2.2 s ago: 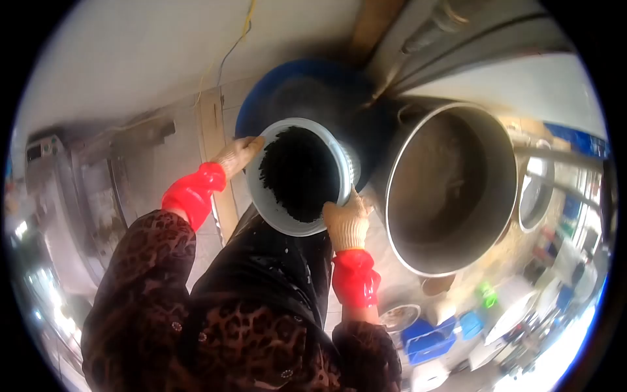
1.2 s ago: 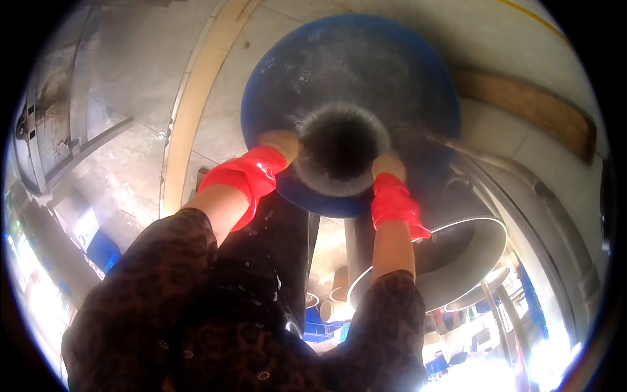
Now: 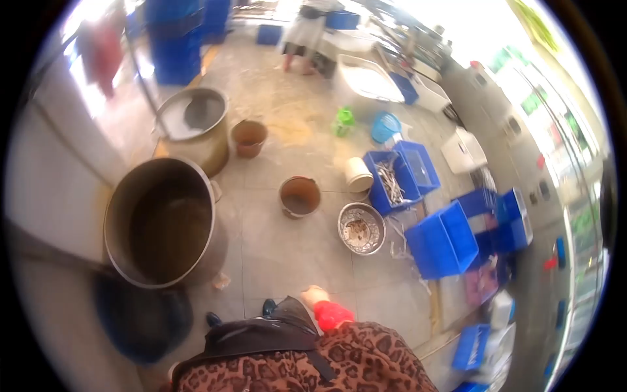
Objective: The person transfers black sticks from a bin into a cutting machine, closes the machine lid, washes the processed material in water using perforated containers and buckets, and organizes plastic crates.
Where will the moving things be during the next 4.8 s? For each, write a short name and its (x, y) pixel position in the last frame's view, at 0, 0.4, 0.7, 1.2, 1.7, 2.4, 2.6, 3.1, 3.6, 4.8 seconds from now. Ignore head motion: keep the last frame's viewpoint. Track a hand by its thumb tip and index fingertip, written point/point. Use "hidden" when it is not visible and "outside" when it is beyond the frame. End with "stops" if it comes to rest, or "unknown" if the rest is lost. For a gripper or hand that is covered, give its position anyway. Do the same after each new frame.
left hand: (167, 313)/(168, 320) (280, 248)/(276, 249) (333, 242)/(334, 243) (455, 264)/(457, 264) (447, 308)/(446, 311) (483, 377)/(485, 376) outside outside outside outside
right hand: (303, 299)/(304, 297) (378, 317)/(376, 322) (359, 371)/(357, 373) (398, 375)/(394, 377) outside outside outside outside outside outside

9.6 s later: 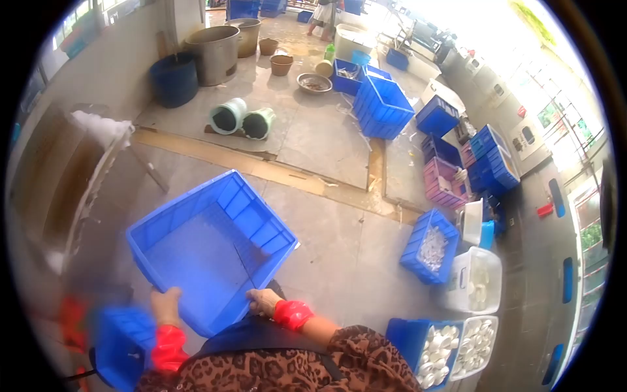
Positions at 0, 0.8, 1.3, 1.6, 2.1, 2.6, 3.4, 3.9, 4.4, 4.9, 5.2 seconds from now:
single black stick: (244, 267) (329, 227) (380, 165) (411, 149) (447, 136) (469, 154) (467, 145) (434, 117) (409, 99) (396, 97) (367, 91)
large blue plastic crate: (211, 251) (291, 228) (337, 169) (369, 156) (387, 132) (384, 120) (359, 132) (333, 150) (308, 148) (285, 163) (295, 169)
left hand: (178, 298)/(166, 290) (283, 202)/(269, 195) (358, 133)/(344, 128) (390, 122)/(378, 117) (405, 119)/(401, 123) (418, 117)/(413, 123) (410, 119)/(407, 125) (387, 123)/(386, 127) (370, 111)/(369, 120) (327, 121)/(322, 132) (329, 115)/(327, 125)
right hand: (247, 297)/(247, 305) (317, 251)/(314, 258) (373, 179)/(372, 185) (405, 160)/(404, 165) (439, 135)/(435, 139) (468, 156)/(465, 160) (463, 146)/(461, 150) (438, 120)/(437, 125) (419, 105)/(417, 106) (408, 103)/(403, 105) (383, 97)/(379, 100)

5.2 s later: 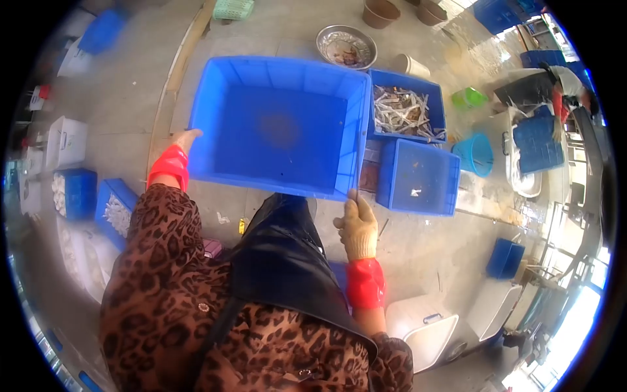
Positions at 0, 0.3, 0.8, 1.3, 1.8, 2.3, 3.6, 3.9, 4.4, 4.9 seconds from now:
single black stick: (360, 162) (288, 157) (249, 79) (285, 121) (384, 176) (451, 162) (420, 208) (434, 207) (439, 200) (425, 207)
large blue plastic crate: (280, 126) (279, 135) (319, 129) (362, 168) (399, 183) (440, 174) (442, 184) (453, 188) (436, 190) (421, 204)
left hand: (200, 132)/(196, 140) (198, 155)/(196, 158) (248, 150)/(236, 142) (304, 199)/(307, 185) (306, 111)/(308, 109) (404, 98)/(389, 100) (427, 158)/(429, 150) (440, 162)/(438, 160) (369, 189)/(361, 182) (376, 196)/(361, 199)
right hand: (352, 210)/(352, 202) (304, 190)/(308, 180) (251, 124)/(250, 129) (306, 180)/(322, 178) (381, 243)/(382, 232) (445, 213)/(443, 213) (418, 239)/(415, 231) (431, 239)/(429, 232) (451, 230)/(448, 225) (384, 259)/(383, 258)

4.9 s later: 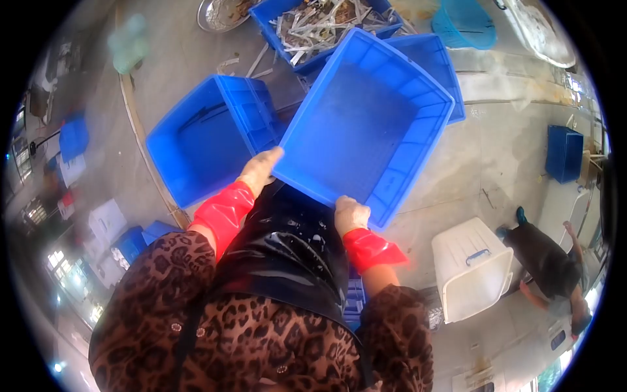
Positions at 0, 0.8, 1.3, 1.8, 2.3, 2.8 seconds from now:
single black stick: (313, 151) (305, 172) (354, 66) (420, 79) (474, 79) (450, 76)
large blue plastic crate: (362, 129) (355, 119) (327, 105) (366, 93) (431, 83) (396, 81)
left hand: (277, 156)/(277, 161) (250, 138)/(247, 134) (252, 124)/(270, 136) (306, 80)/(292, 108) (387, 61)/(366, 82) (338, 58)/(317, 82)
right hand: (344, 213)/(345, 213) (351, 193)/(353, 188) (387, 155)/(381, 145) (410, 141)/(409, 126) (473, 116)/(465, 111) (438, 122)/(437, 118)

